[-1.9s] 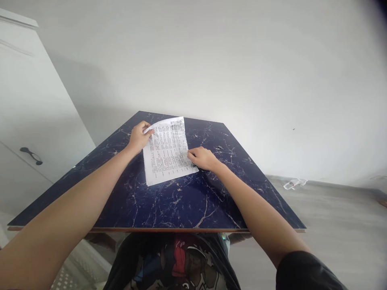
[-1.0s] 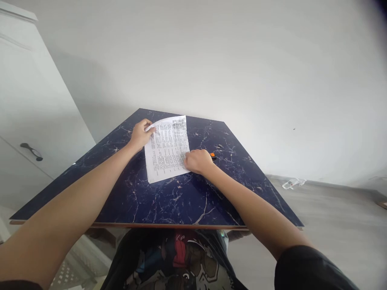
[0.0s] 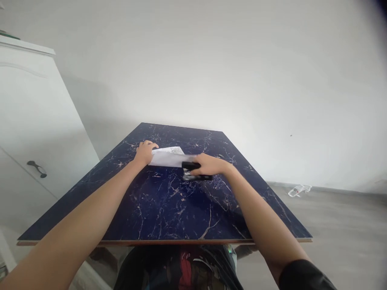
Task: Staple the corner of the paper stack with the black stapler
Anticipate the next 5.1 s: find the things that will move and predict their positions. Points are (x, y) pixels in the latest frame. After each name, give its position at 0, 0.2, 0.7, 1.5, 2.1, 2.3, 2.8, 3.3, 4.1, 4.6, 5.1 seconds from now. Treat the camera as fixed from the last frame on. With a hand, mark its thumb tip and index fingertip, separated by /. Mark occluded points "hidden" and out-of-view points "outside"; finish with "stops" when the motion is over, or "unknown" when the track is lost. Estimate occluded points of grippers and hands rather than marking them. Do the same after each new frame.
stack of printed paper: (169, 158) (172, 173) (169, 178) (215, 190) (194, 189) (165, 187) (145, 188) (182, 180) stops
black stapler with orange button: (196, 171) (221, 193) (178, 168) (226, 185) (205, 181) (177, 176) (156, 175) (194, 175) (187, 166) (187, 167) (185, 158)
left hand: (158, 154)/(159, 149) (164, 158)/(165, 157) (167, 164)/(169, 160) (163, 153)/(165, 155) (152, 146)/(158, 148) (142, 141)/(149, 141) (141, 141)/(147, 138) (167, 154)/(171, 158) (172, 175)/(175, 163) (171, 174)/(175, 162) (169, 143)/(175, 152)
right hand: (191, 175)/(193, 175) (225, 195)/(217, 192) (174, 168)/(180, 168) (224, 172)/(224, 172) (185, 156)/(193, 150) (161, 154)/(169, 147) (147, 161)/(137, 158) (183, 161)/(177, 158) (189, 168)/(186, 165) (196, 167)/(188, 162) (195, 164)/(184, 158)

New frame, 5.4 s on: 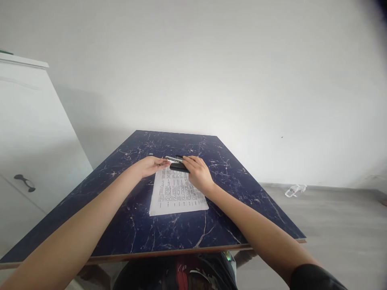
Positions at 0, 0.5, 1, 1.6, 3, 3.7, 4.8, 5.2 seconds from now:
black stapler with orange button: (180, 164) (185, 172) stops
left hand: (164, 161)/(167, 158) (178, 155)/(179, 153) (187, 164)/(186, 158) (151, 158)/(153, 153) (169, 160)/(169, 160) (173, 171)/(174, 171) (168, 172)/(170, 171) (174, 174)/(173, 175)
right hand: (189, 168)/(180, 162) (181, 169)/(183, 160) (185, 165)/(181, 162) (218, 162)/(215, 163) (213, 165)/(209, 163) (213, 165)/(209, 163) (181, 175)/(182, 170) (181, 176)/(181, 172)

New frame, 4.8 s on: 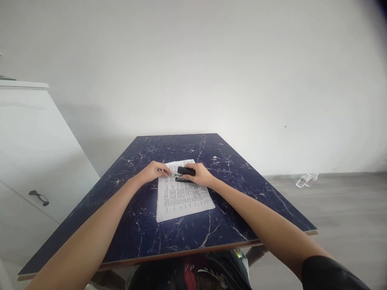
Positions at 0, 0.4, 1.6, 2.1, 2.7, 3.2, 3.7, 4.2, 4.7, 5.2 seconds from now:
stack of printed paper: (183, 190) (183, 190) (181, 188) (167, 170) (164, 169) (166, 169) (166, 168) (166, 170) (168, 178) (169, 181)
black stapler with orange button: (188, 174) (187, 175) (207, 165) (206, 172) (201, 177) (199, 177) (196, 178) (197, 178) (214, 176) (175, 175)
left hand: (169, 175)/(171, 174) (175, 177)/(174, 177) (165, 169)/(161, 169) (153, 152)/(151, 146) (150, 151)/(150, 146) (152, 151)/(151, 146) (152, 151)/(151, 146) (153, 153)/(152, 148) (156, 165)/(152, 159) (153, 158)/(145, 157)
right hand: (183, 177)/(182, 171) (182, 178)/(183, 173) (203, 167)/(203, 164) (204, 176)/(201, 173) (192, 172)/(196, 177) (188, 169)/(198, 179) (188, 171)/(190, 175) (186, 172)/(192, 180) (214, 181)/(213, 178) (174, 179)/(174, 172)

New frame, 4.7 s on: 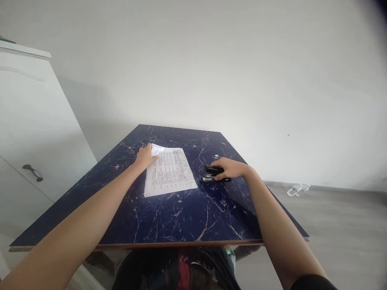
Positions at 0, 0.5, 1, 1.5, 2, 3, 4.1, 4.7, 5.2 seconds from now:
stack of printed paper: (169, 170) (170, 173) (210, 192) (210, 192) (156, 188) (180, 181) stops
black stapler with orange button: (215, 174) (177, 168) (222, 187) (224, 188) (170, 177) (190, 178) (182, 164) (180, 164) (179, 162)
left hand: (157, 155)/(154, 149) (154, 148)/(146, 146) (154, 148)/(149, 148) (149, 147)/(149, 149) (141, 140)/(143, 142) (168, 164)/(171, 161) (173, 173)/(177, 160) (173, 169)/(175, 157) (170, 153)/(173, 154)
right hand: (215, 178)/(214, 176) (175, 172)/(175, 164) (217, 189)/(218, 182) (203, 159)/(209, 154) (153, 155)/(160, 147) (182, 157)/(178, 155) (192, 160)/(186, 158) (186, 168)/(185, 163) (185, 168)/(176, 167)

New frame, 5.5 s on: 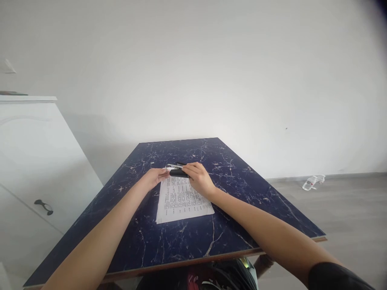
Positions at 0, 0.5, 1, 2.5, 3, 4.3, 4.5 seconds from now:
black stapler with orange button: (180, 170) (186, 175) stops
left hand: (168, 170)/(168, 170) (180, 168)/(180, 174) (183, 171)/(184, 177) (150, 169)/(154, 169) (154, 165)/(154, 166) (174, 175)/(173, 174) (174, 174)/(174, 174)
right hand: (190, 173)/(181, 170) (184, 176)/(181, 165) (188, 174)/(179, 171) (213, 167)/(210, 163) stops

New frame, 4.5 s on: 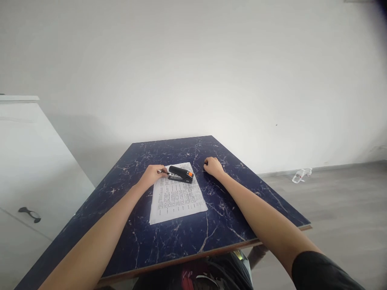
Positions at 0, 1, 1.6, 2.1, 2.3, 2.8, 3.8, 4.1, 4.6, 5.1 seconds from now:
stack of printed paper: (176, 193) (176, 193) (176, 193) (176, 193) (175, 193) (163, 176) (158, 170) stops
black stapler with orange button: (181, 175) (178, 174) (177, 174) (177, 174) (183, 167) (201, 168) (195, 179) (195, 180) (190, 181) (191, 181)
left hand: (168, 174)/(168, 174) (163, 174)/(163, 170) (168, 180)/(170, 172) (164, 176)/(152, 172) (163, 178)/(158, 178) (147, 161)/(145, 160) (143, 157)/(139, 155) stops
right hand: (207, 165)/(205, 163) (177, 177)/(177, 172) (177, 176)/(177, 172) (177, 177)/(177, 171) (184, 168)/(184, 163) (201, 170)/(199, 165) (195, 181)/(190, 177) (195, 182)/(189, 178) (183, 177)/(185, 179) (184, 171)/(188, 179)

